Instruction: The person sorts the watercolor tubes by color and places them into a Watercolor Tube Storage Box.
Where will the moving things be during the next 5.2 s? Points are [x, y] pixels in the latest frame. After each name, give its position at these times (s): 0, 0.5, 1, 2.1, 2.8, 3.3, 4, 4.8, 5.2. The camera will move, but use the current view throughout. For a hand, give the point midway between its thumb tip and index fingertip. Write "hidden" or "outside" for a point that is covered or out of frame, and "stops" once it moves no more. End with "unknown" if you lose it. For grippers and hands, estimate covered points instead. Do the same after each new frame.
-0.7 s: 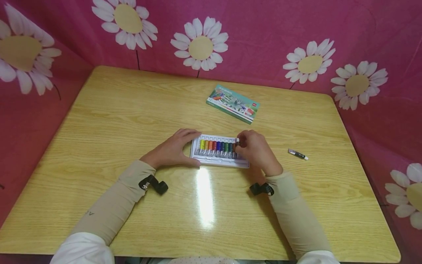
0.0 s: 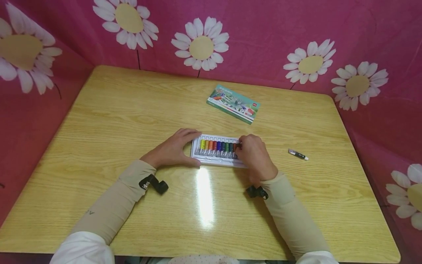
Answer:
black watercolor tube: [298, 154] [298, 154] [298, 154] [298, 154] [298, 154] [296, 155] [294, 157] [293, 148] [290, 147]
right hand: [240, 147] [240, 146] [239, 147] [271, 141] [290, 151] [291, 155] [292, 152] [288, 146] [285, 144]

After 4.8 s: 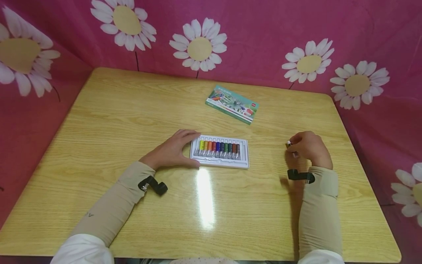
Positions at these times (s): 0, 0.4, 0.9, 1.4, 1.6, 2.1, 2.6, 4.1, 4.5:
black watercolor tube: [292, 148] [290, 147] [282, 143] [271, 142] [265, 142] [251, 142] [243, 142] [241, 148] [241, 149]
right hand: [287, 146] [284, 144] [277, 140] [268, 138] [262, 138] [250, 138] [244, 139] [241, 145] [241, 147]

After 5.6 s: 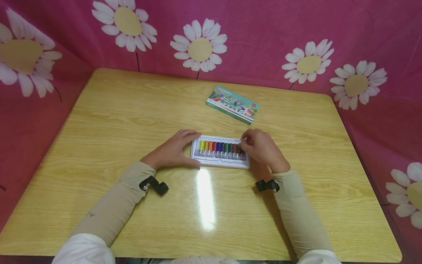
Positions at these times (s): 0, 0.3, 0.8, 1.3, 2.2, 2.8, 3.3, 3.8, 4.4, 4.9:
white tray of watercolor tubes: [220, 152] [220, 152] [220, 152] [220, 152] [219, 152] [220, 152] [220, 154] [220, 153] [230, 150] [242, 148]
green illustrated watercolor box: [233, 104] [233, 104] [233, 104] [233, 104] [233, 104] [233, 104] [234, 106] [228, 109] [198, 111] [182, 122]
right hand: [242, 141] [238, 139] [229, 150] [228, 152] [228, 153] [229, 153] [229, 154] [229, 153] [238, 151] [250, 150]

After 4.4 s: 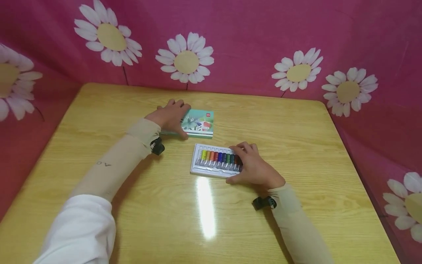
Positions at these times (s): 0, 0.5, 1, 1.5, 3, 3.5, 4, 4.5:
white tray of watercolor tubes: [220, 162] [233, 159] [235, 155] [234, 155] [221, 158] [220, 159] [228, 161] hidden
green illustrated watercolor box: [187, 122] [171, 134] [175, 147] [180, 150] [190, 156] [194, 157] [198, 159] [205, 161]
left hand: [194, 123] [179, 134] [182, 146] [187, 149] [196, 154] [200, 156] [204, 158] [211, 162]
right hand: [229, 163] [241, 161] [243, 158] [242, 158] [229, 160] [226, 160] [223, 160] [216, 162]

